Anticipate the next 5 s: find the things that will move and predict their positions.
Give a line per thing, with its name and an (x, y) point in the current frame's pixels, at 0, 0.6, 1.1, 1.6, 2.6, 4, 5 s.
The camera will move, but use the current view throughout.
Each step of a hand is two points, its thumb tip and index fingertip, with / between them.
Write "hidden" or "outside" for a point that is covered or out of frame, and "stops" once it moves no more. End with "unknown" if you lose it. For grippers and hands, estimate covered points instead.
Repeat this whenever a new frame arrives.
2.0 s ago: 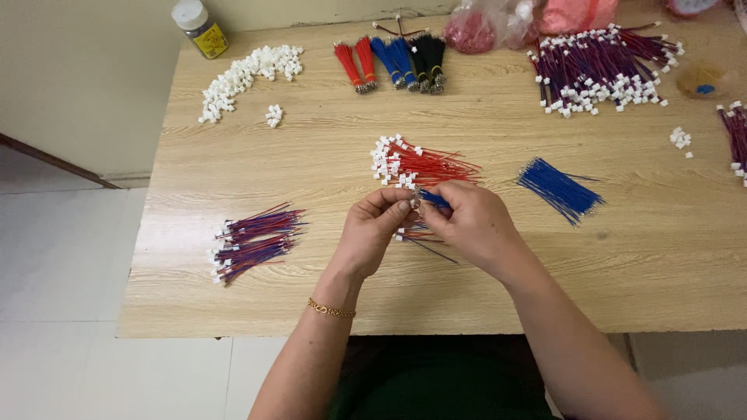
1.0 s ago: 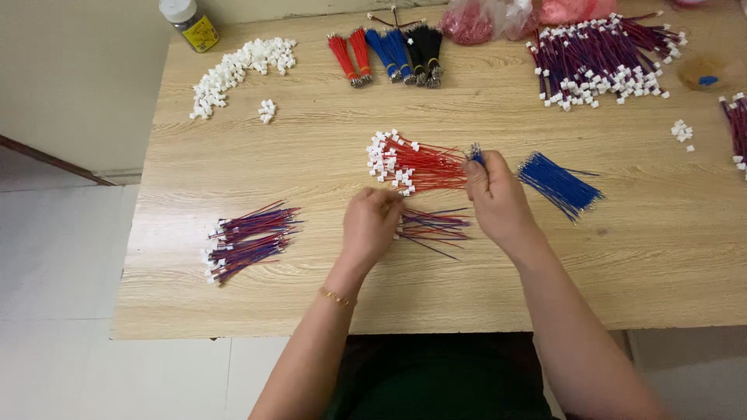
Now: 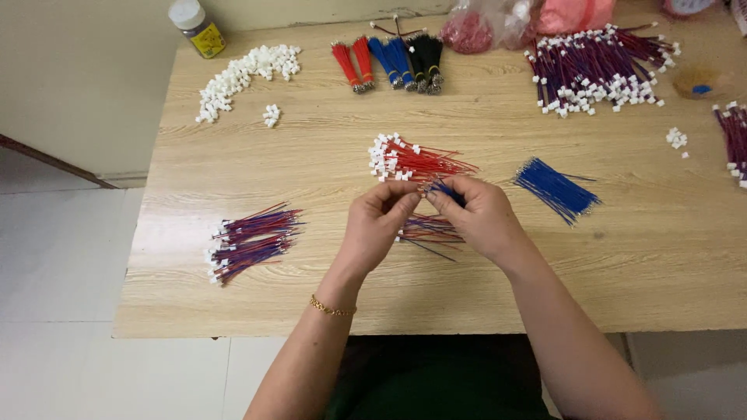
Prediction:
bunch of blue wires: (448, 194) (447, 194) (439, 197) (438, 203) (438, 199) (465, 177) (436, 195)
left hand: (418, 197)/(419, 188) (406, 202)/(412, 192) (405, 204)/(412, 194) (410, 209)/(415, 199) (406, 206)/(412, 198) (401, 202)/(398, 195) (413, 207)/(416, 195)
right hand: (435, 196)/(431, 196) (430, 201)/(437, 200) (428, 202)/(436, 196) (431, 212)/(440, 209) (425, 209)/(437, 210) (462, 179)/(460, 183) (431, 201)/(430, 206)

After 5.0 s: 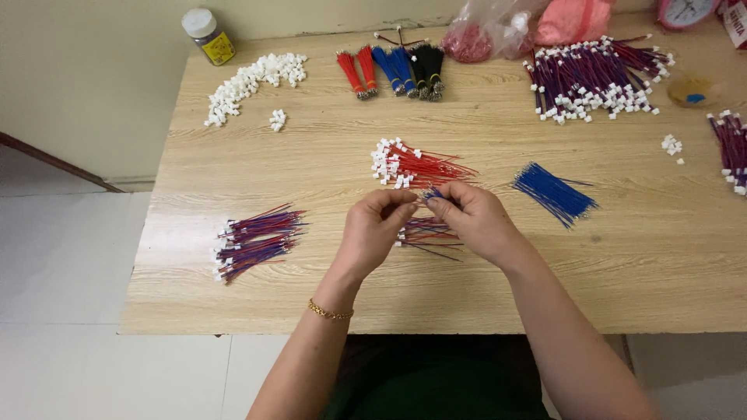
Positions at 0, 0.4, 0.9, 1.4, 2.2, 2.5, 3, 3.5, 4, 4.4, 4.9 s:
bunch of blue wires: (437, 196) (436, 198) (441, 201) (439, 201) (440, 194) (493, 165) (461, 192) (443, 200) stops
red wire with white connector: hidden hidden hidden hidden hidden (426, 204) (427, 202) (412, 198) (412, 204) stops
left hand: (414, 207)/(417, 196) (418, 206)/(419, 202) (405, 205)/(409, 191) (409, 208)/(408, 193) (411, 208)/(411, 193) (403, 225)/(406, 218) (411, 205)/(405, 199) (398, 200)/(396, 189) (400, 205)/(404, 195) (401, 204)/(406, 196) (406, 206)/(410, 197)
right hand: (432, 201)/(431, 206) (424, 208)/(427, 209) (429, 210)/(429, 203) (426, 208)/(429, 205) (428, 196)/(432, 204) (475, 165)/(472, 173) (451, 194)/(448, 193) (427, 210)/(429, 206) stops

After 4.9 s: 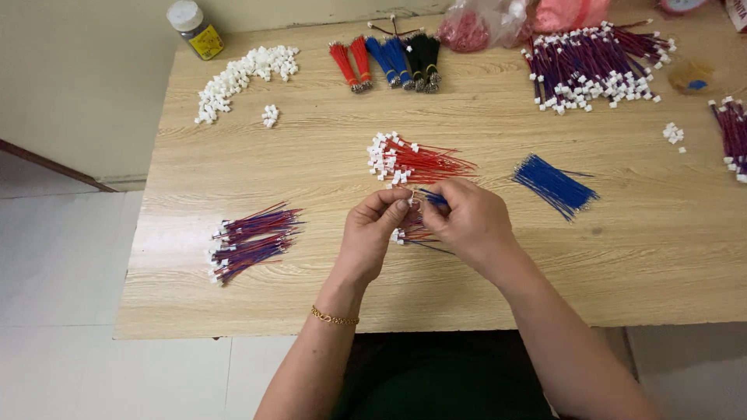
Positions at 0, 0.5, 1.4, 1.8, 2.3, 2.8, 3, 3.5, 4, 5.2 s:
bunch of blue wires: (435, 198) (435, 196) (449, 192) (436, 196) (436, 194) (435, 200) (434, 198) (430, 199) (462, 174) (436, 198)
red wire with white connector: hidden hidden (424, 196) (420, 201) (414, 200) (411, 205) (410, 205) (412, 205) (419, 212) hidden
right hand: (421, 206)/(428, 200) (424, 198)/(428, 201) (444, 198)/(442, 196) (427, 201)/(427, 203) (418, 200)/(419, 198) (421, 208)/(424, 207) (420, 207)/(424, 206) (418, 206)/(426, 208) (450, 182)/(453, 197) (426, 201)/(422, 197)

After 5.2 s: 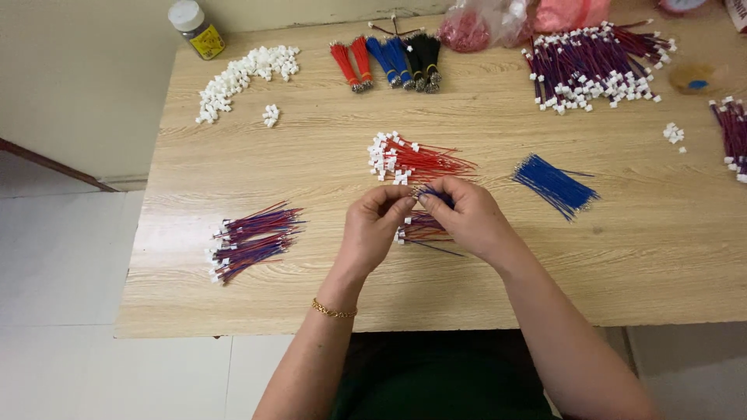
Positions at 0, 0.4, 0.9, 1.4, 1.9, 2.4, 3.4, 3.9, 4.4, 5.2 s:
bunch of blue wires: (438, 196) (442, 194) (437, 199) (434, 197) (428, 202) (475, 165) (439, 196) (439, 192) (439, 196) (436, 198)
red wire with white connector: (417, 196) (417, 197) (409, 201) (407, 203) (411, 210) hidden hidden hidden hidden hidden
red wire with white connector: hidden hidden hidden hidden hidden (421, 189) (411, 200) stops
left hand: (411, 200)/(410, 192) (408, 202)/(410, 193) (403, 206)/(403, 192) (403, 207)/(402, 193) (408, 212)/(406, 200) (398, 188)/(396, 179) (401, 204)/(402, 192) (409, 204)/(411, 197) stops
right hand: (428, 199)/(424, 195) (425, 197)/(425, 194) (421, 203)/(422, 200) (417, 202)/(422, 199) (414, 210)/(419, 207) (466, 169)/(462, 174) (422, 204)/(422, 199) (424, 196)/(423, 199) (425, 203)/(427, 203) (423, 204)/(429, 204)

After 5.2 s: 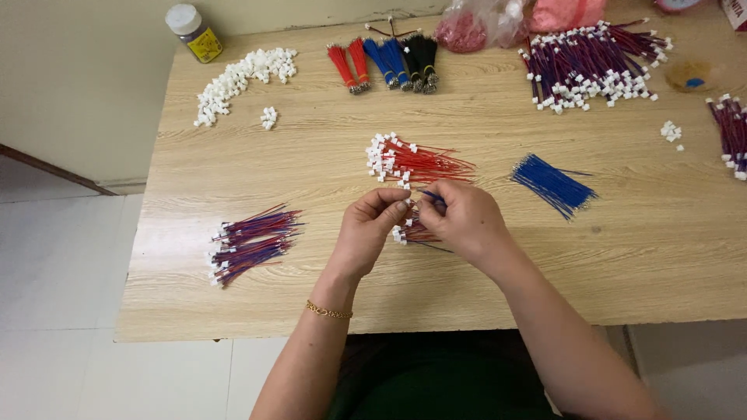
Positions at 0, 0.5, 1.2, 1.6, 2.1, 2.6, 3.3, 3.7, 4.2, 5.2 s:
bunch of blue wires: (434, 198) (443, 185) (453, 187) (439, 194) (437, 199) (433, 199) (428, 203) (472, 160) (454, 173) (437, 200)
red wire with white connector: hidden hidden (423, 185) (415, 198) (414, 206) (409, 206) (412, 213) (421, 211) hidden hidden
red wire with white connector: hidden hidden hidden hidden hidden hidden hidden hidden (426, 176) (415, 203)
left hand: (406, 204)/(408, 193) (405, 201)/(409, 194) (410, 188)/(406, 182) (407, 201)/(410, 191) (411, 206)/(414, 199) (403, 206)/(406, 196) (409, 208)/(411, 200) (398, 205)/(397, 199) (408, 180)/(406, 171) (409, 203)/(411, 199)
right hand: (421, 205)/(427, 205) (439, 187)/(436, 199) (445, 194)/(441, 190) (426, 202)/(424, 196) (420, 207)/(419, 202) (419, 210)/(424, 207) (415, 207)/(423, 207) (461, 160)/(460, 176) (449, 178)/(447, 183) (423, 207)/(421, 202)

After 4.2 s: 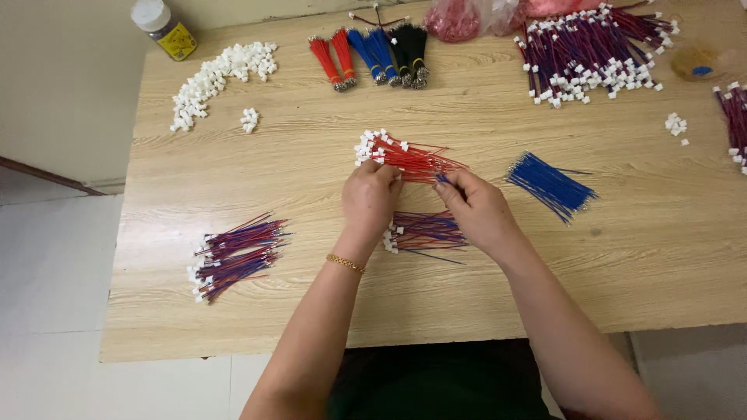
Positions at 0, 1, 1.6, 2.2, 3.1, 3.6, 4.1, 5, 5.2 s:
bunch of blue wires: (445, 181) (427, 212) (421, 213) (420, 214) (418, 214) (417, 206) (449, 176) (433, 202) (431, 203)
red wire with white connector: (417, 180) (403, 216) (396, 220) (394, 218) (397, 218) (405, 217) hidden hidden hidden
red wire with white connector: hidden hidden hidden hidden hidden hidden (412, 179) (402, 199) (403, 199)
left hand: (399, 184)/(396, 175) (398, 215)/(400, 210) (384, 216)/(392, 205) (384, 216)/(391, 204) (389, 218)/(393, 208) (395, 218)/(399, 208) (393, 187)/(393, 180) (374, 194)/(375, 187) (386, 195)/(388, 187)
right hand: (440, 187)/(438, 191) (412, 220)/(410, 215) (406, 223)/(410, 219) (404, 224)/(408, 220) (406, 224)/(409, 221) (409, 211)/(417, 217) (447, 180)/(443, 187) (428, 207)/(424, 201) (426, 212)/(421, 206)

